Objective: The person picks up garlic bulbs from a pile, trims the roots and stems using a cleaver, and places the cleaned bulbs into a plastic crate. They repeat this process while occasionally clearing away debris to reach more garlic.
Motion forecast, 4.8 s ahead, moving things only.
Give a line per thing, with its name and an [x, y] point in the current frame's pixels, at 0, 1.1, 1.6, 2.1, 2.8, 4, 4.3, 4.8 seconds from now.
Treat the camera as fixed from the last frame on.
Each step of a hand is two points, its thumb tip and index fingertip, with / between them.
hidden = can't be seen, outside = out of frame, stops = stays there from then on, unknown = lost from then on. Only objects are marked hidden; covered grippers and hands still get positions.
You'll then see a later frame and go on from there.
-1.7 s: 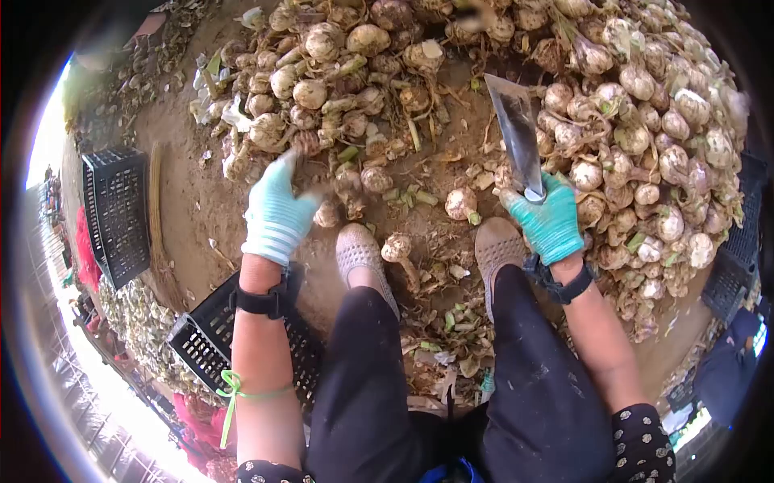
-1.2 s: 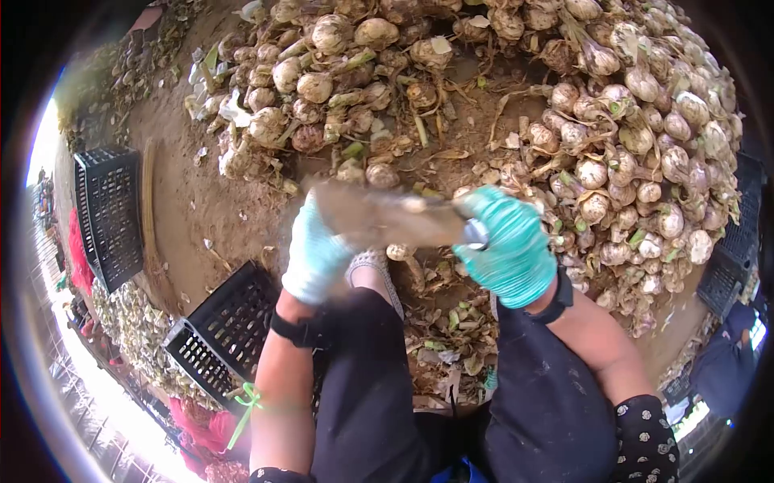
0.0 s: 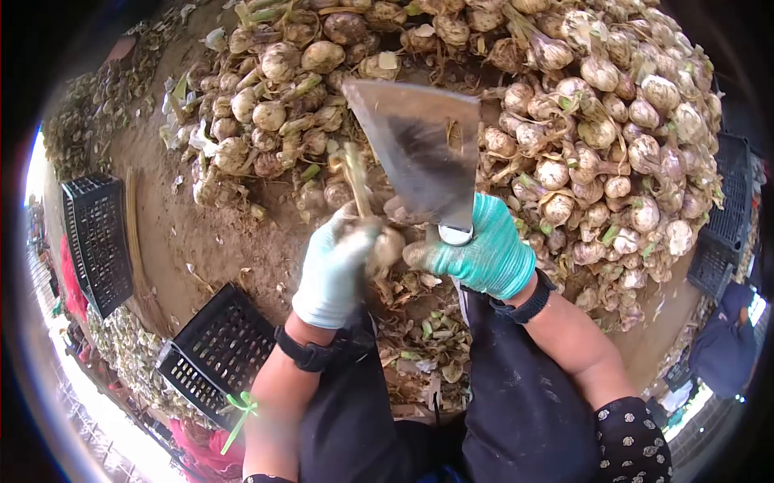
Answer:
steel cleaver: [423, 151] [445, 146] [393, 169] [328, 277] [436, 114] [453, 132] [377, 173] [319, 282]
garlic bulb: [339, 193] hidden [372, 204] [350, 220] [358, 236] hidden hidden hidden
garlic bulb: [312, 198] [312, 198] [312, 198] [312, 198] [312, 198] [312, 198] [318, 201] [323, 230]
left hand: [372, 219]/[372, 198] [345, 201]/[328, 188] [386, 239]/[361, 170] [343, 234]/[334, 185] [379, 254]/[368, 197] [295, 189]/[278, 192] [311, 231]/[312, 198] [285, 250]/[323, 213]
right hand: [403, 256]/[412, 216] [443, 210]/[455, 199] [418, 238]/[427, 216] [414, 251]/[404, 230] [423, 202]/[435, 193] [449, 197]/[462, 183] [407, 226]/[420, 211] [410, 264]/[388, 233]

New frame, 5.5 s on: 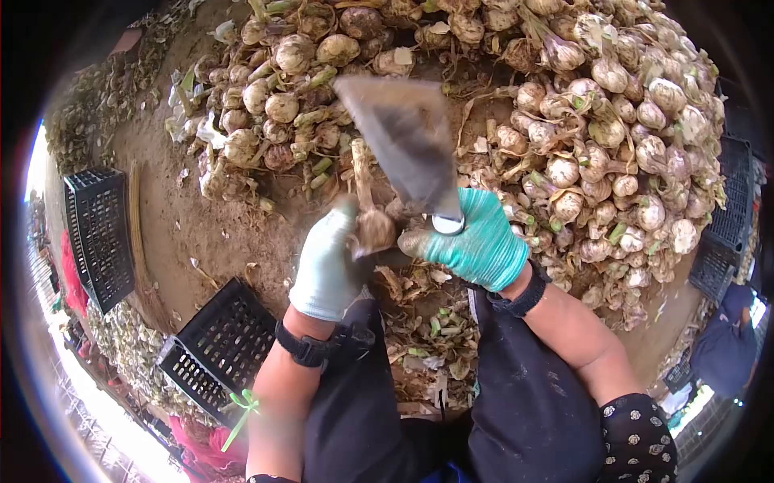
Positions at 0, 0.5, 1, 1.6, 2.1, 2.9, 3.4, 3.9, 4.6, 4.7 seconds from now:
steel cleaver: [405, 142] [496, 108] [458, 138] [347, 246] [393, 140] [373, 190] [502, 106] [514, 106] [481, 113] [462, 115]
garlic bulb: [374, 229] [434, 142] hidden hidden hidden hidden hidden hidden hidden hidden
garlic bulb: [376, 257] [376, 257] [376, 257] [346, 209] [383, 267] [348, 241] hidden hidden hidden hidden
left hand: [360, 207]/[377, 195] [369, 217]/[356, 157] [389, 268]/[372, 241] [348, 233]/[330, 185] [363, 272]/[345, 221] [337, 233]/[336, 197] [396, 117]/[363, 96] [209, 265]/[182, 227] [340, 140]/[340, 111] [349, 155]/[333, 123]
right hand: [405, 240]/[408, 207] [474, 180]/[485, 171] [470, 195]/[478, 184] [421, 244]/[415, 225] [438, 184]/[438, 171] [429, 195]/[423, 176] [479, 160]/[486, 156] [492, 164]/[497, 157] [462, 171]/[471, 165] [453, 173]/[462, 166]

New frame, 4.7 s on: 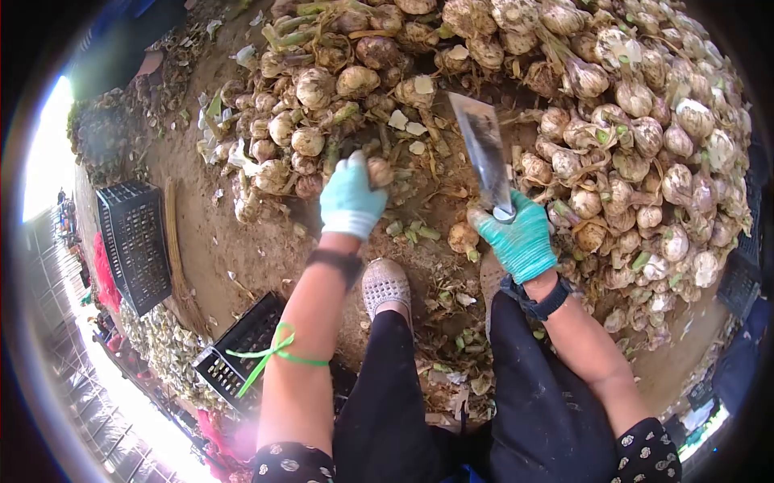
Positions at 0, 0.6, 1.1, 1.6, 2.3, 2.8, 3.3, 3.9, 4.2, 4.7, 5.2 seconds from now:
steel cleaver: [483, 151] [381, 300] [443, 172] [390, 253] [462, 159] [360, 287] [422, 159] [452, 165] [481, 145] [460, 161] [372, 244]
garlic bulb: [377, 173] [402, 254] [412, 264] [387, 281] hidden hidden hidden hidden hidden hidden hidden
garlic bulb: hidden [365, 203] [365, 203] [365, 203] [365, 203] [381, 243] [397, 245] [337, 243] hidden hidden hidden
garlic bulb: hidden hidden hidden hidden hidden hidden hidden hidden hidden [345, 205] [392, 277]
left hand: [375, 188]/[358, 156] [412, 262]/[406, 223] [440, 293]/[407, 222] [395, 282]/[394, 257] [375, 205]/[346, 184] [370, 266]/[363, 220] [418, 281]/[385, 214] [342, 235]/[332, 208] [315, 145]/[271, 126] [364, 218]/[333, 185] [396, 287]/[396, 257]
right hand: [473, 213]/[483, 202] [459, 283]/[456, 265] [432, 269]/[438, 261] [449, 256]/[449, 238] [459, 217]/[471, 208] [432, 273]/[422, 254] [402, 254]/[413, 243] [454, 223]/[465, 215] [462, 214]/[471, 202] [453, 227]/[464, 213] [435, 262]/[431, 228]

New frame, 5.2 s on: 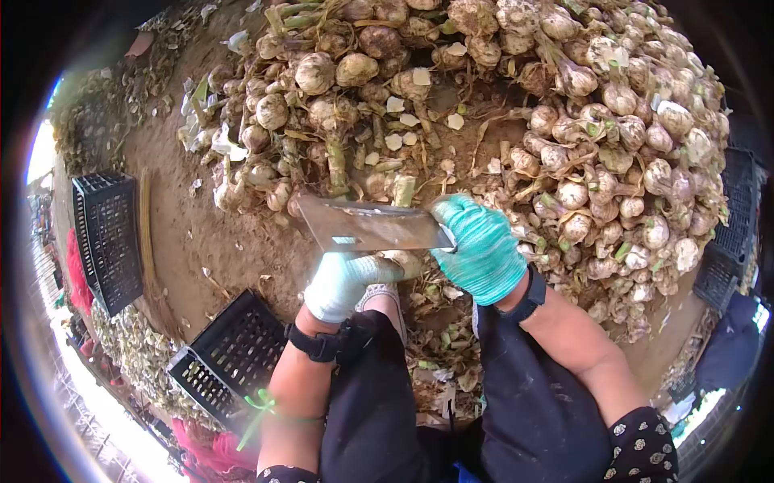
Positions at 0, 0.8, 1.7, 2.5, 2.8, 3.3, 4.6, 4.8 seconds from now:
steel cleaver: [373, 226] [428, 134] [402, 182] [478, 138] [404, 171] [355, 274] [454, 142] [449, 136]
garlic bulb: [393, 260] [395, 233] [397, 314] hidden hidden hidden hidden hidden
large garlic bulb: [331, 115] [331, 115] [331, 115] [332, 113] [375, 189] [368, 214] [395, 235] [372, 242]
left hand: [399, 270]/[397, 239] [412, 270]/[382, 199] [403, 303]/[391, 254] [328, 148]/[302, 123] [368, 229]/[356, 172] [353, 212]/[358, 175] [402, 278]/[357, 185] [315, 225]/[346, 199]
right hand: [436, 245]/[434, 209] [410, 222]/[417, 218] [435, 220]/[442, 206] [461, 201]/[471, 191] [450, 216]/[459, 194] [439, 255]/[430, 226] [432, 222]/[425, 224] [424, 249]/[429, 227]

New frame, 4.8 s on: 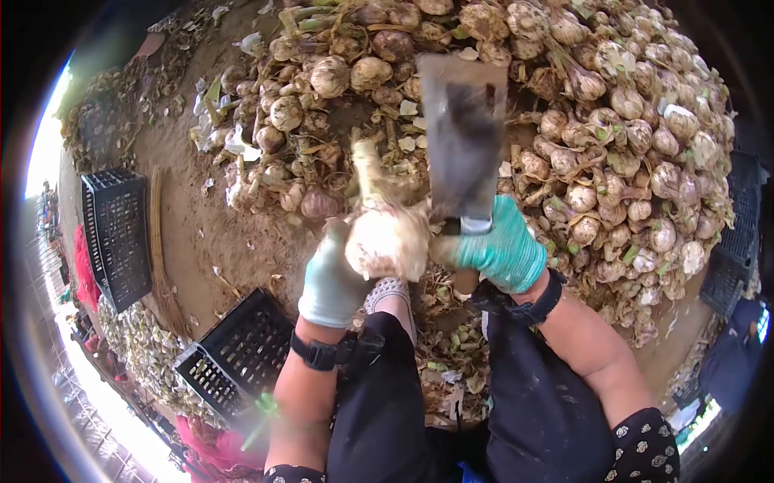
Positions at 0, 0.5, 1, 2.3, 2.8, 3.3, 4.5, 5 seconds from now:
steel cleaver: [463, 139] [362, 237] [497, 135] [460, 158] [464, 153] [394, 263] [475, 149] [424, 202]
large garlic bulb: [387, 242] [426, 284] [369, 246] hidden hidden hidden hidden hidden
garlic bulb: hidden hidden hidden [386, 173] [415, 163] [425, 208] [433, 240] [386, 247]
left hand: [332, 223]/[362, 199] [421, 259]/[420, 239] [361, 230]/[354, 216] [327, 260]/[309, 218] [416, 190]/[399, 151] [420, 220]/[414, 180] [458, 279]/[406, 190] [392, 255]/[387, 233]
right hand: [438, 248]/[443, 228] [443, 241]/[429, 201] [505, 186]/[511, 177] [453, 219]/[462, 205] [469, 210]/[481, 194] [475, 255]/[471, 226] [446, 236]/[445, 227] [473, 217]/[467, 204]

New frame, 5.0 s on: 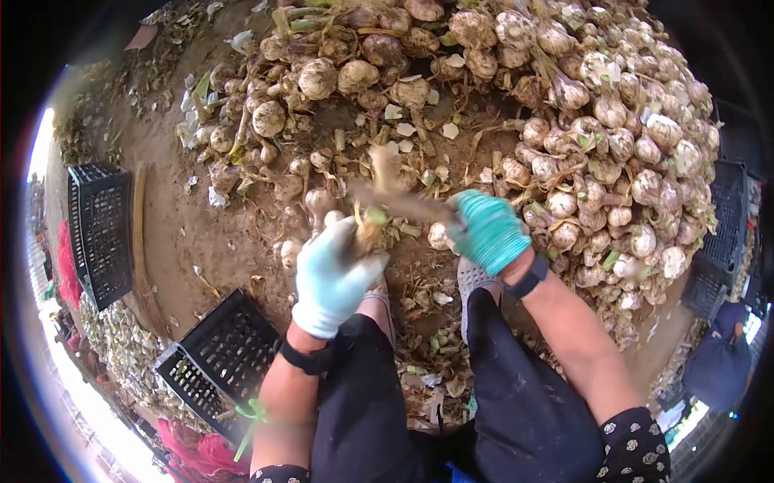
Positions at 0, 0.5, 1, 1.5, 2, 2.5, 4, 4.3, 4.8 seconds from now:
steel cleaver: [405, 205] [499, 133] [404, 182] [340, 286] [451, 141] [377, 197] [346, 242] [354, 273] [361, 281]
garlic bulb: [319, 200] [319, 202] [334, 207] [362, 231] [384, 243] [365, 251] hidden hidden hidden
garlic bulb: hidden hidden hidden hidden hidden hidden [364, 225] [381, 229] [389, 230]
left hand: [373, 256]/[368, 234] [327, 217]/[298, 197] [328, 226]/[327, 194] [355, 252]/[344, 206] [418, 273]/[383, 199] [378, 250]/[377, 225] [369, 260]/[366, 211] [385, 250]/[368, 205] [390, 240]/[381, 202]
right hand: [453, 220]/[448, 208] [467, 210]/[473, 195] [432, 230]/[437, 207] [415, 269]/[410, 247] [430, 215]/[434, 220] [424, 238]/[424, 214] [416, 261]/[405, 229] [426, 266]/[421, 241] [435, 268]/[427, 244]

